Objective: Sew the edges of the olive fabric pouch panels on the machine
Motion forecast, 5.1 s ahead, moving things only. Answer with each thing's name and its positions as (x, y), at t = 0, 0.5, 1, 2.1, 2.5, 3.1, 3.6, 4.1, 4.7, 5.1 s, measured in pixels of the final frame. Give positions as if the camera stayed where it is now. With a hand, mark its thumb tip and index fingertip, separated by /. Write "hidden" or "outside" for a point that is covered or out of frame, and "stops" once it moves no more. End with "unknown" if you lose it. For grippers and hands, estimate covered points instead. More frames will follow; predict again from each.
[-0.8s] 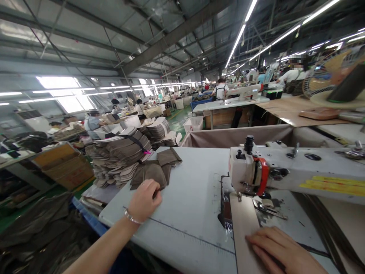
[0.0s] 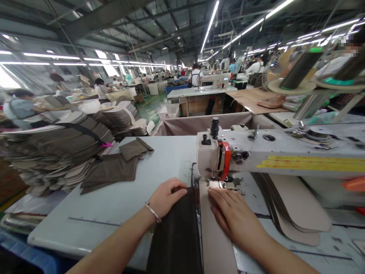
olive fabric pouch panel: (176, 232) (190, 231) (192, 231) (197, 224) (194, 225) (193, 216) (191, 205) (191, 192) (190, 175) (189, 166)
beige rounded fabric strip: (216, 236) (223, 238) (225, 240) (224, 244) (223, 238) (222, 230) (219, 217) (216, 197) (214, 186) (213, 183)
left hand: (185, 191)/(187, 190) (203, 188)/(205, 187) (203, 184)/(205, 184) (204, 240)/(215, 232) (204, 206)/(211, 192) (212, 246)/(215, 223) (208, 251)/(217, 247) (208, 226)/(213, 222) (208, 205)/(210, 202) (207, 193)/(210, 191)
right hand: (216, 208)/(209, 192) (217, 208)/(210, 190) (218, 208)/(210, 190) (227, 236)/(214, 218) (226, 233)/(214, 213) (227, 237)/(214, 219) (227, 236)/(214, 218) (223, 232)/(213, 217) (218, 221)/(211, 202) (216, 212)/(210, 192)

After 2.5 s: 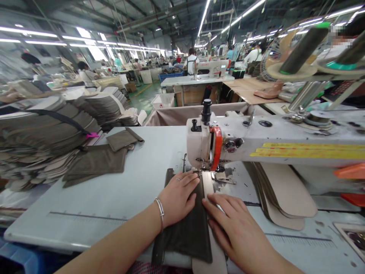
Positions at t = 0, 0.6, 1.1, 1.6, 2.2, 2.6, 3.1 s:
olive fabric pouch panel: (184, 215) (183, 207) (181, 196) (182, 183) (181, 166) (181, 156) (180, 154)
beige rounded fabric strip: (213, 227) (211, 219) (209, 207) (207, 188) (206, 177) stops
left hand: (195, 196)/(202, 183) (201, 236)/(205, 213) (197, 241)/(206, 236) (198, 216)/(203, 212) (199, 195)/(201, 192) (198, 184)/(201, 182) (196, 179)/(199, 181)
right hand: (215, 222)/(204, 204) (216, 225)/(204, 209) (216, 225)/(204, 209) (212, 222)/(203, 207) (209, 211)/(202, 193) (207, 202)/(202, 183) (205, 200)/(202, 180)

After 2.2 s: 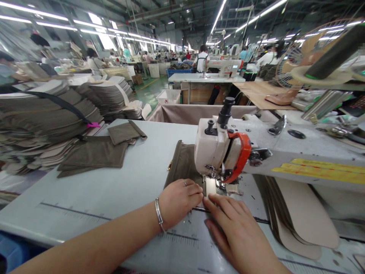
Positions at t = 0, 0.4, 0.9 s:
olive fabric pouch panel: (184, 167) (185, 157) (184, 155)
left hand: (201, 202)/(203, 199) (201, 189)/(204, 188) (199, 183)/(202, 186)
right hand: (211, 221)/(205, 200) (209, 211)/(205, 189) (207, 208)/(206, 186)

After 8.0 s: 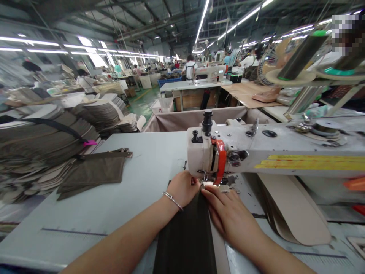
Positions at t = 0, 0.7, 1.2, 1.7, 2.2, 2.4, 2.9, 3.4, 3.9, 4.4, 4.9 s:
olive fabric pouch panel: (185, 236) (187, 237) (186, 240) (185, 241) (186, 233) (184, 238) (183, 223) (182, 204) (179, 182) (178, 168) (179, 164)
beige rounded fabric strip: (219, 244) (215, 246) (214, 240) (215, 241) (216, 240) (215, 242) (214, 229) (212, 207) (210, 192) (209, 185) (208, 184)
left hand: (197, 184)/(199, 185) outside outside (199, 204)/(204, 193) (198, 203)/(204, 193) (198, 202)/(205, 193) outside (199, 246)/(206, 242) (199, 219)/(205, 214) (199, 197)/(202, 196) (199, 188)/(202, 187)
right hand: (213, 207)/(203, 191) (224, 253)/(209, 231) (222, 255)/(208, 231) (222, 253)/(209, 229) (222, 250)/(209, 229) (220, 251)/(207, 233) (221, 273)/(211, 258) (220, 262)/(208, 244) (213, 238)/(205, 223) (210, 214)/(203, 200) (209, 204)/(203, 189)

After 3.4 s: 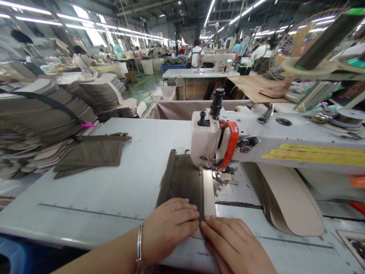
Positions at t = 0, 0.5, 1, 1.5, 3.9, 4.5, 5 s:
olive fabric pouch panel: (181, 189) (181, 168) (180, 155) (180, 151) hidden hidden hidden
olive fabric pouch panel: (90, 152) (90, 152) (90, 152) (90, 152) (90, 152) (90, 152) (80, 154)
beige rounded fabric strip: (209, 196) (207, 181) (207, 174) (206, 173) hidden hidden hidden
beige rounded fabric strip: (293, 199) (293, 199) (293, 199) (293, 199) (200, 217) (203, 218) (203, 212)
left hand: (194, 229)/(201, 226) (196, 205)/(202, 201) (197, 185)/(200, 185) (198, 176)/(201, 176) (198, 199)/(204, 187) (197, 195)/(204, 183) (119, 165)/(129, 153)
right hand: (214, 244)/(203, 228) (209, 223)/(202, 209) (207, 201)/(201, 188) (207, 192)/(202, 178) (215, 238)/(206, 215) (216, 224)/(207, 204) unknown

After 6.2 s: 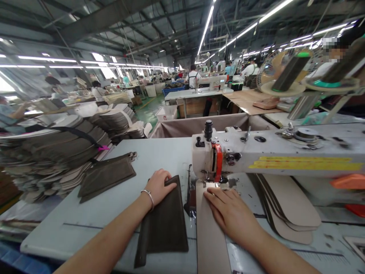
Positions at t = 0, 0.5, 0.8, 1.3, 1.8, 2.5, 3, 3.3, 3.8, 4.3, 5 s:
olive fabric pouch panel: (163, 218) (188, 223) (190, 218) (190, 218) (191, 223) (190, 234) (190, 225) (188, 225) (187, 213) (186, 199) (185, 176)
beige rounded fabric strip: (211, 232) (218, 238) (219, 239) (220, 240) (217, 243) (217, 244) (217, 238) (217, 237) (216, 226) (213, 208) (211, 190)
left hand: (175, 186)/(172, 182) (201, 191)/(202, 189) (201, 187)/(201, 191) (201, 185)/(202, 187) outside/(212, 257) (201, 219)/(207, 207) (202, 207)/(207, 193) (204, 207)/(208, 194) (207, 270)/(211, 266) (205, 240)/(211, 238) (205, 208)/(207, 207)
right hand: (214, 206)/(205, 194) (214, 206)/(207, 191) (214, 205)/(207, 191) (214, 206)/(206, 190) (224, 246)/(209, 225) (223, 251)/(211, 230) (224, 245)/(211, 227) (221, 244)/(211, 229) (223, 243)/(213, 229) (219, 241)/(210, 227) (215, 226)/(208, 210)

